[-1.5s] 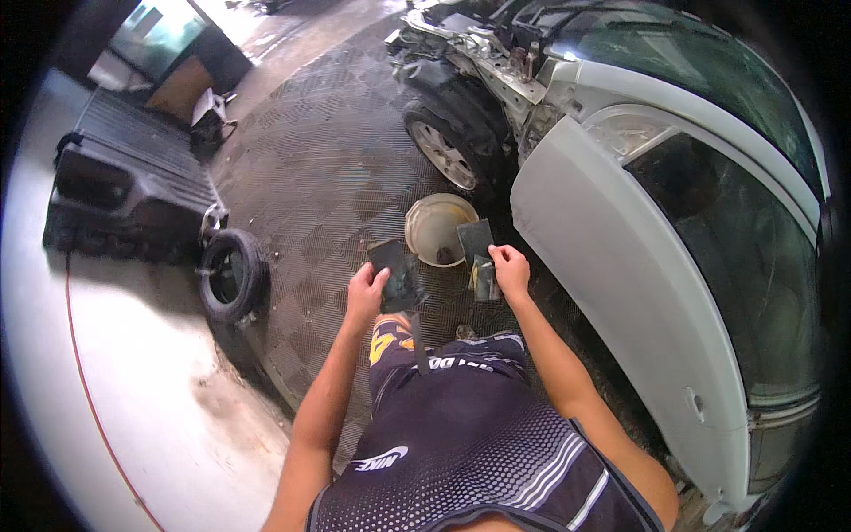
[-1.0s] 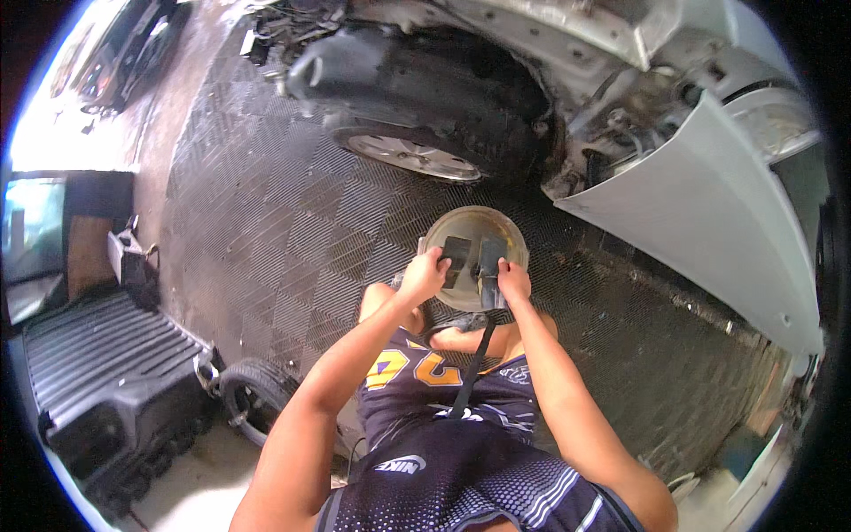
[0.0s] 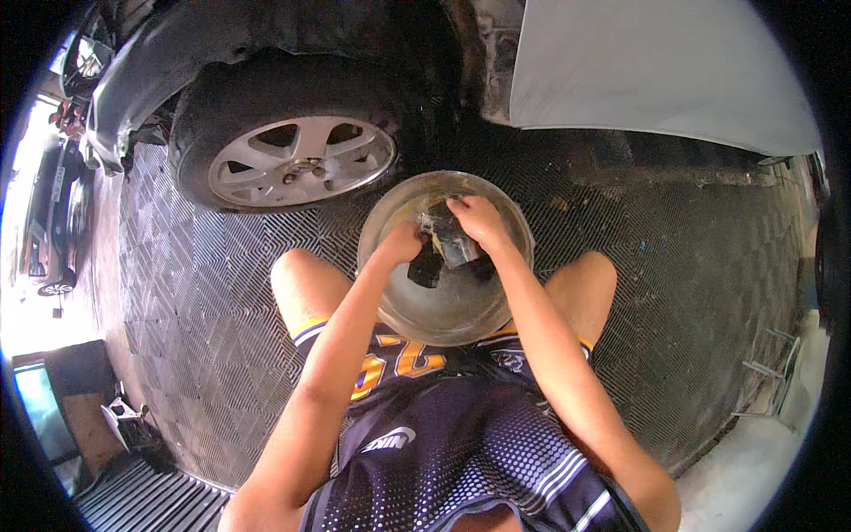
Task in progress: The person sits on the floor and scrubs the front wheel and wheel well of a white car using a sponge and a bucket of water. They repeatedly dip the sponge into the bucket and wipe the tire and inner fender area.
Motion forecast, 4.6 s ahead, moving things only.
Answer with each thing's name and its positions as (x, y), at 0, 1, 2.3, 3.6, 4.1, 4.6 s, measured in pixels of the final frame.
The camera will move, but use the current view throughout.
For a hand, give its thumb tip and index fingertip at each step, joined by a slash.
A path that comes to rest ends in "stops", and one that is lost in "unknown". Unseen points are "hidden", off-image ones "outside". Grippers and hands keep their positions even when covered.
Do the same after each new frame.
black sandpaper with yellow backing: (452, 239) hidden hidden (462, 223) (471, 213) (461, 202)
dark sandpaper sheet: (425, 266) (426, 236) (429, 268) stops
left hand: (419, 239)/(418, 235) (413, 208)/(412, 208) (445, 210)/(437, 205) (449, 201)/(449, 204) (447, 194)/(436, 197) (435, 194)/(443, 190)
right hand: (449, 202)/(457, 210) (458, 246)/(468, 239) (444, 231)/(458, 225) (477, 219)/(478, 204) (485, 212)/(501, 208) (491, 210)/(495, 208)

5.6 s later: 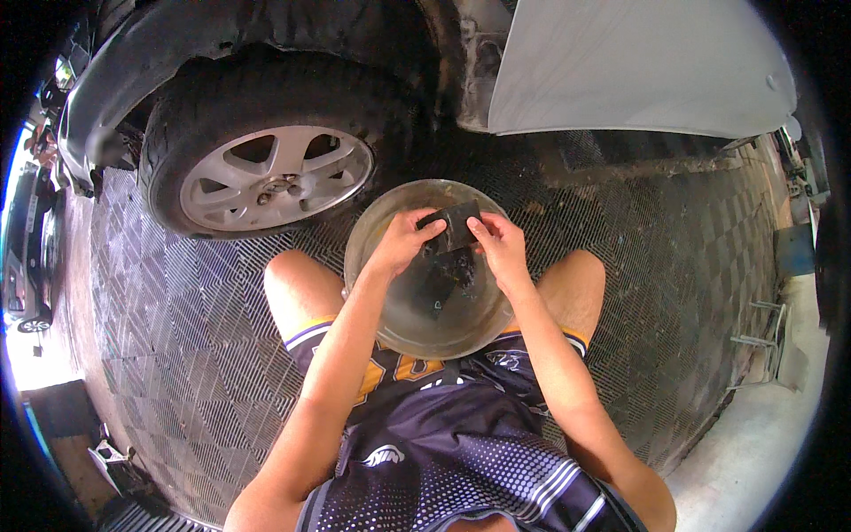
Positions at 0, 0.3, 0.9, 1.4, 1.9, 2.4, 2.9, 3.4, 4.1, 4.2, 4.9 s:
black sandpaper with yellow backing: (453, 226) (452, 217) (451, 239) (429, 244) (456, 75) outside outside (446, 235) (410, 226) (419, 233) (442, 251)
left hand: (446, 226)/(447, 221) (444, 216)/(448, 204) (444, 251)/(438, 238) (430, 245)/(427, 242) (459, 77)/(454, 68) outside outside (453, 223)/(451, 218) (416, 219)/(419, 228) (424, 217)/(426, 224) (434, 251)/(429, 243)
right hand: (470, 222)/(473, 218) (481, 212)/(477, 206) (488, 211)/(492, 195) (471, 225)/(468, 200) (493, 206)/(489, 199) (488, 204)/(482, 199) (486, 206)/(480, 199) (461, 236)/(461, 223) (471, 242)/(481, 256) (465, 252)/(471, 256) (443, 256)/(446, 250)

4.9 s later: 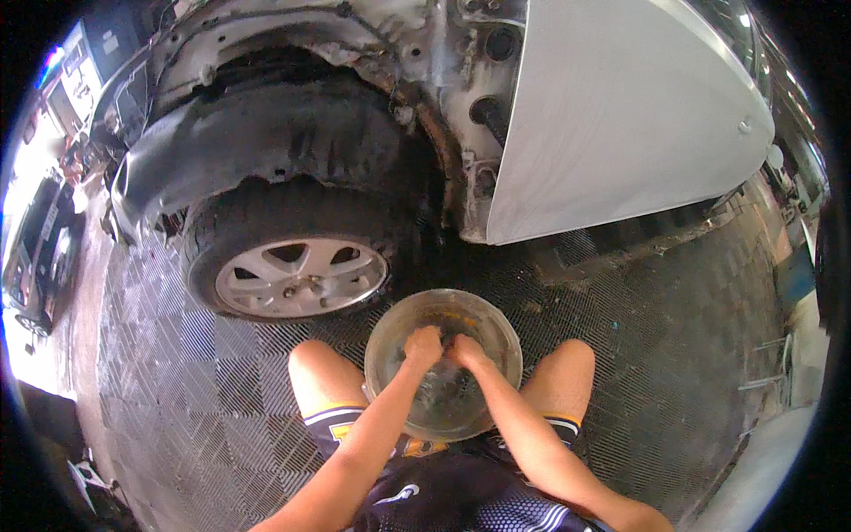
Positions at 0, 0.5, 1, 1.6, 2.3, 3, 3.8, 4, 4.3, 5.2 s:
black sandpaper with yellow backing: (444, 348) (433, 192) (433, 120) (464, 90) (447, 301) (458, 347) (469, 219) (479, 184) (485, 188) (443, 347)
left hand: (437, 348)/(432, 341) (447, 197)/(430, 203) (434, 121)/(431, 103) (456, 133)/(478, 109) (436, 293)/(445, 276) (425, 332)/(426, 318) (469, 219)/(456, 223) (488, 185)/(469, 186) (494, 182)/(478, 188) (444, 355)/(438, 358)
right hand: (445, 352)/(447, 347) (467, 271)/(470, 273) (465, 275)/(471, 288) (470, 280)/(476, 293) (464, 305)/(460, 299) (447, 362)/(450, 359) (470, 274)/(471, 282) (459, 285)/(471, 296) (463, 284)/(477, 302) (460, 281)/(474, 302)

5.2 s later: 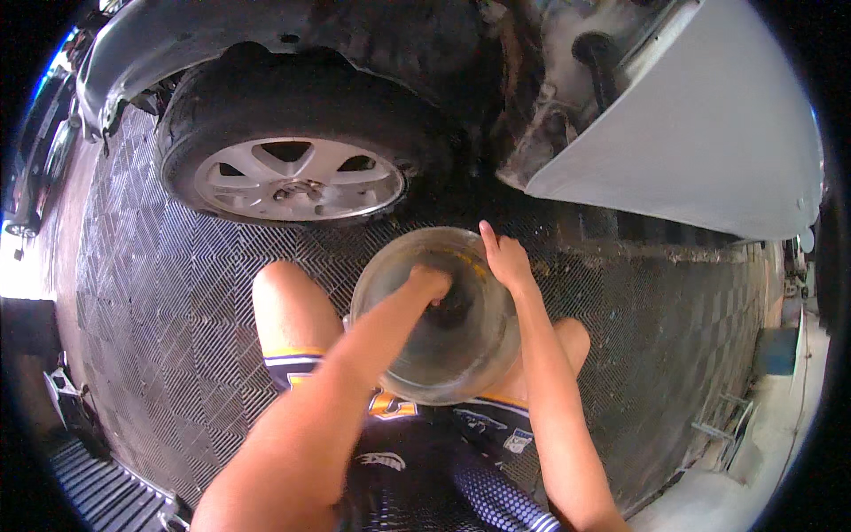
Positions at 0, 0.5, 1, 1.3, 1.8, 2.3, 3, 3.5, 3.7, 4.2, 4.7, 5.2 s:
black sandpaper with yellow backing: (443, 287) (516, 184) (511, 125) (520, 144) (515, 141) (557, 121) (555, 120) (563, 110) (562, 99) (517, 171) (444, 306) (530, 108)
left hand: (442, 297)/(433, 298) (520, 195)/(501, 189) (540, 134)/(525, 127) (525, 155)/(505, 146) (532, 159)/(525, 154) (556, 142)/(552, 129) (560, 132)/(549, 127) (564, 127)/(554, 123) (561, 118)/(552, 114) (517, 204)/(512, 191) (441, 305)/(441, 300) (531, 136)/(535, 125)
right hand: (484, 225)/(491, 251) (480, 229)/(487, 242) (487, 223)/(494, 248) (477, 236)/(484, 228) (492, 245)/(494, 239) (497, 251)/(499, 242) (485, 230)/(495, 253) (485, 236)/(494, 243) (484, 238)/(494, 236) (490, 245)/(492, 226) (480, 222)/(486, 250) (486, 218)/(485, 243)

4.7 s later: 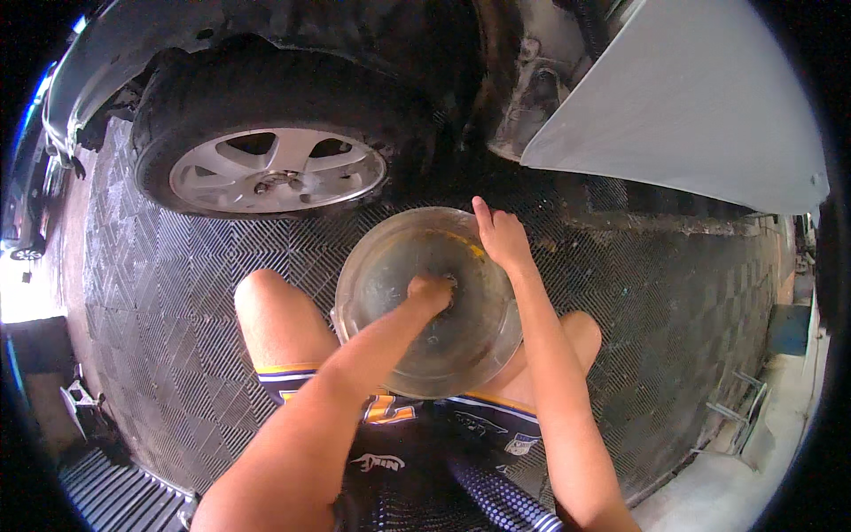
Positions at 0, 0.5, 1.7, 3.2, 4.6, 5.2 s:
black sandpaper with yellow backing: (445, 289) (525, 74) (461, 249) (517, 142) (428, 250) (529, 95)
left hand: (442, 289)/(443, 282) (528, 104)/(532, 92) (463, 247)/(456, 241) (301, 240)/(297, 224) (395, 269)/(413, 243) (539, 106)/(525, 80)
right hand: (477, 200)/(486, 229) (484, 195)/(485, 222) (480, 228)/(469, 227) (517, 120)/(508, 131) (419, 234)/(404, 234) (457, 254)/(468, 238)

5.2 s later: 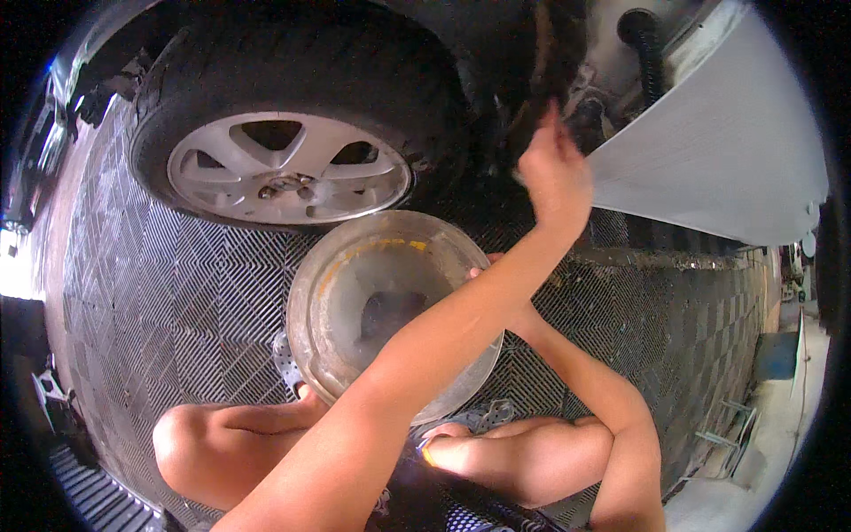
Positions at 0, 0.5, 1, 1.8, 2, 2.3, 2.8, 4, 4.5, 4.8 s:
black sandpaper with yellow backing: (561, 120) (561, 106) (541, 168) (481, 265) (481, 274) (477, 261) (414, 267) (508, 188) (532, 139) (504, 153)
left hand: (572, 132)/(558, 105) (571, 126)/(549, 99) (546, 177)/(532, 163) (472, 273)/(474, 258) (476, 281)/(481, 259) (469, 276)/(470, 235) (413, 298)/(412, 291) (510, 178)/(511, 171) (540, 153)/(537, 139) (513, 150)/(508, 135)
right hand: (471, 282)/(480, 266) (466, 286)/(472, 270) (478, 283)/(475, 268) (510, 306)/(514, 249) (498, 279)/(492, 254) (487, 270)/(490, 252) (467, 265)/(480, 235) (475, 267)/(482, 243) (473, 266)/(478, 245) (476, 268)/(473, 248)

